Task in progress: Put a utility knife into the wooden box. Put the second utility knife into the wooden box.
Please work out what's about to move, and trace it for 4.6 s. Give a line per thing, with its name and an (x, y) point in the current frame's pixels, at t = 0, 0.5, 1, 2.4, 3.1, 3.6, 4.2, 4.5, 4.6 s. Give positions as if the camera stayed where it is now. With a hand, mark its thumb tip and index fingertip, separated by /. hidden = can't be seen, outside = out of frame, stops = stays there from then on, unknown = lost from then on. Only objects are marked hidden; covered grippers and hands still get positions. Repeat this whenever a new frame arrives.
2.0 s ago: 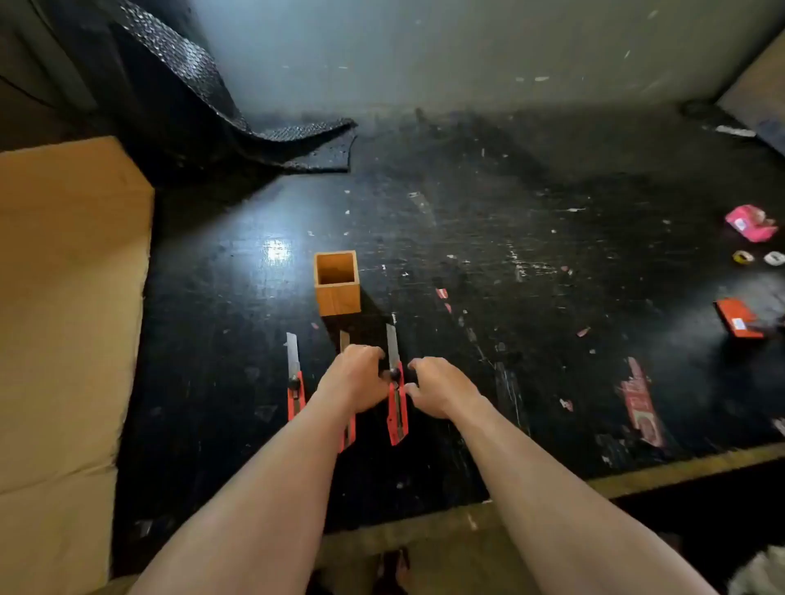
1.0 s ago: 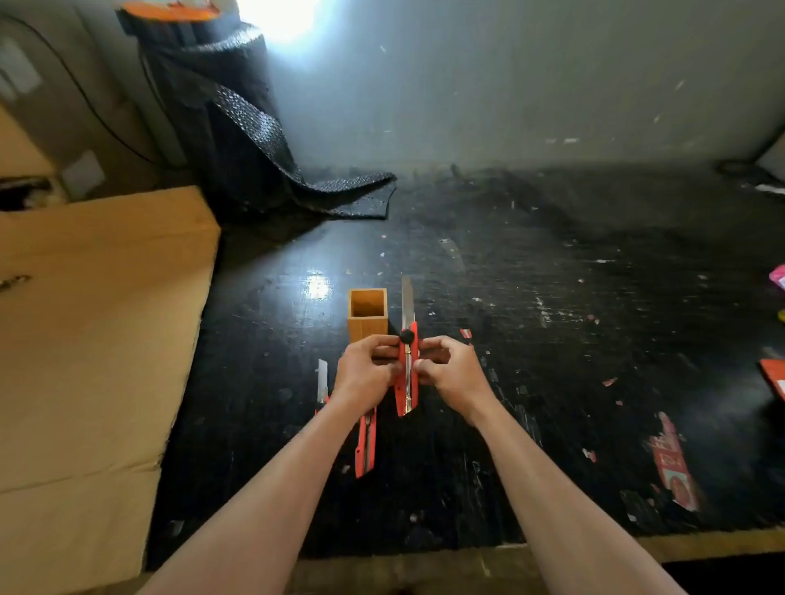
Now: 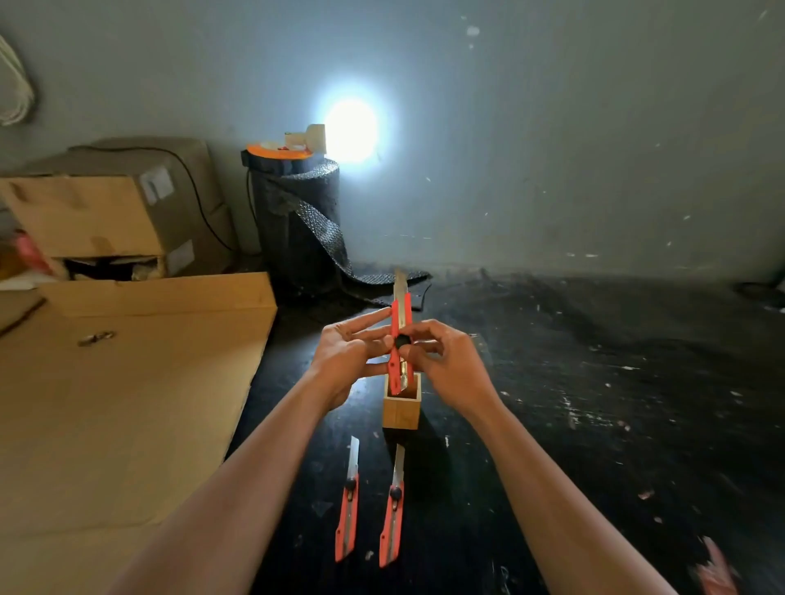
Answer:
red utility knife: (401, 336) (398, 336) (410, 330) (405, 348) (406, 370) (406, 378) stops
left hand: (392, 344)/(396, 314) (388, 337)/(389, 309) (401, 335)/(405, 305) (397, 355)/(398, 330) (405, 392)/(382, 363) (401, 393)/(394, 371) (391, 457)/(388, 434) (393, 507)/(395, 489) (394, 513)/(398, 496)
right hand: (401, 345)/(399, 332) (397, 372)/(393, 350) (400, 363)/(411, 348) (408, 336)/(409, 324) (406, 361)/(410, 360) (415, 365)/(414, 362) (412, 436)/(410, 422) (407, 505)/(404, 488) (405, 515)/(401, 497)

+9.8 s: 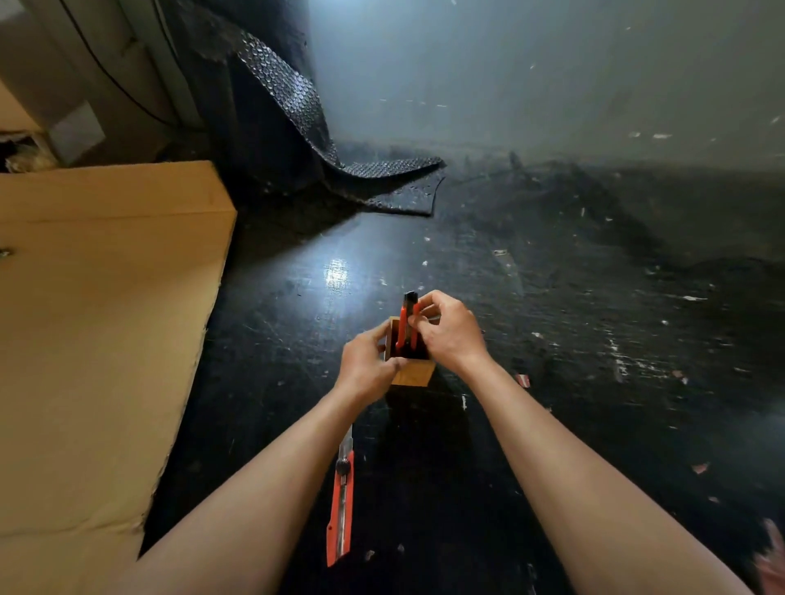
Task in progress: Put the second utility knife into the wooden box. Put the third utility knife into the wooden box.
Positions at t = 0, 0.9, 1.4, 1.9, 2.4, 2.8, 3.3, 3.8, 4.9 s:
red utility knife: (342, 491) (342, 491) (342, 493) (376, 443) (426, 350) (446, 344) (450, 350) (462, 338) (457, 315)
left hand: (410, 361)/(403, 323) (360, 424)/(350, 390) (339, 510)/(339, 477) (367, 463)/(373, 429) (411, 393)/(417, 338) (411, 384)/(436, 323) (426, 388)/(452, 316) (439, 377)/(457, 303) (439, 343)/(447, 271)
right hand: (411, 311)/(413, 311) (386, 395)/(385, 383) (346, 512)/(342, 493) (379, 474)/(382, 439) (447, 369)/(448, 320) (457, 328)/(448, 296) (466, 391)/(456, 368) (463, 399)/(457, 366) (451, 390)/(461, 350)

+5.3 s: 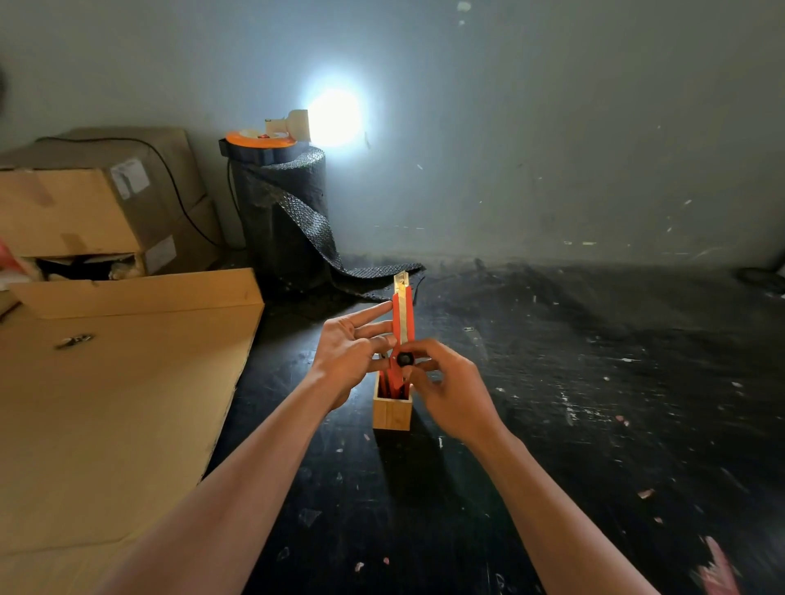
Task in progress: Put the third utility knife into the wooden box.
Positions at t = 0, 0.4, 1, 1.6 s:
red utility knife: (402, 330) (400, 341) (403, 350) (394, 377)
left hand: (393, 342)/(397, 306) (390, 356)/(393, 321) (390, 382)/(371, 359) (385, 394)/(378, 370)
right hand: (407, 368)/(402, 344) (402, 353)/(410, 324) (405, 342)/(408, 337) (404, 372)/(403, 368)

